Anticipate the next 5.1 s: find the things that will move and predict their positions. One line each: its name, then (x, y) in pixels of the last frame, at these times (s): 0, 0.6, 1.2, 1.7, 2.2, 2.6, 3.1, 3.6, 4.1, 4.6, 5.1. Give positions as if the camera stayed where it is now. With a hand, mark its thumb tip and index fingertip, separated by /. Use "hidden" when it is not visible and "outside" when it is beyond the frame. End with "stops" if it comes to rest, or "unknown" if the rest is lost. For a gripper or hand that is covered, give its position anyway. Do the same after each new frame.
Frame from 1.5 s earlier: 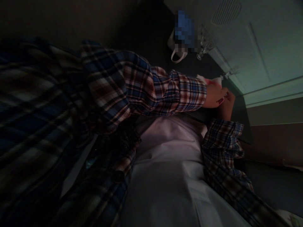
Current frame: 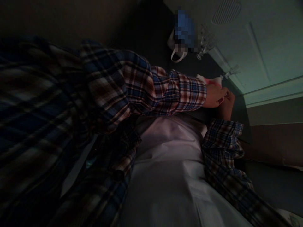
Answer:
small clear stemmed glass: hidden hidden hidden hidden hidden hidden hidden hidden (222, 98) (224, 94) (226, 91)
left hand: (221, 99)/(222, 92) (220, 99)/(223, 93) (221, 99)/(223, 92) (221, 99)/(222, 92) (221, 99)/(223, 92) (221, 99)/(223, 92) (221, 99)/(222, 92) (222, 100)/(222, 93) (221, 100)/(220, 93) (224, 98)/(222, 96) (226, 94)/(222, 92)
right hand: (219, 94)/(219, 97) (219, 95)/(219, 97) (219, 95)/(220, 98) (218, 94)/(219, 97) (218, 95)/(219, 96) (218, 95)/(218, 97) (218, 95)/(219, 97) (218, 94)/(219, 96) (219, 93)/(218, 96) (223, 91)/(218, 92) (230, 90)/(222, 90)

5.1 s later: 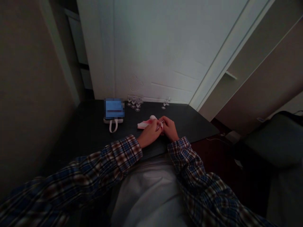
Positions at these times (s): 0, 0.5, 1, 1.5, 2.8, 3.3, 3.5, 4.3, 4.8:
pink and white cloth: (151, 123) (146, 122) (145, 122) (159, 120) (156, 119) (156, 121) (157, 120) (156, 122) (157, 123)
small clear stemmed glass: (161, 124) (158, 123) (157, 119) (161, 121) (161, 124) hidden hidden hidden (161, 122)
right hand: (162, 123)/(159, 124) (159, 119)/(156, 123) (158, 120)/(158, 124) (168, 116)/(167, 121) (162, 120)/(161, 118) (162, 119)/(161, 124) (163, 118)/(164, 125) (163, 118)/(159, 122) (164, 117)/(158, 124)

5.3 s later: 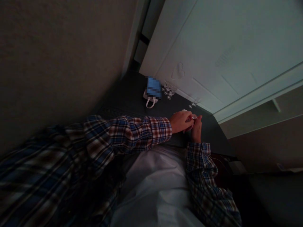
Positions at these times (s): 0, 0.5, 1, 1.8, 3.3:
right hand: (201, 115)/(187, 120) (189, 118)/(186, 122) (188, 118)/(184, 121) (189, 118)/(184, 122) (192, 118)/(189, 123)

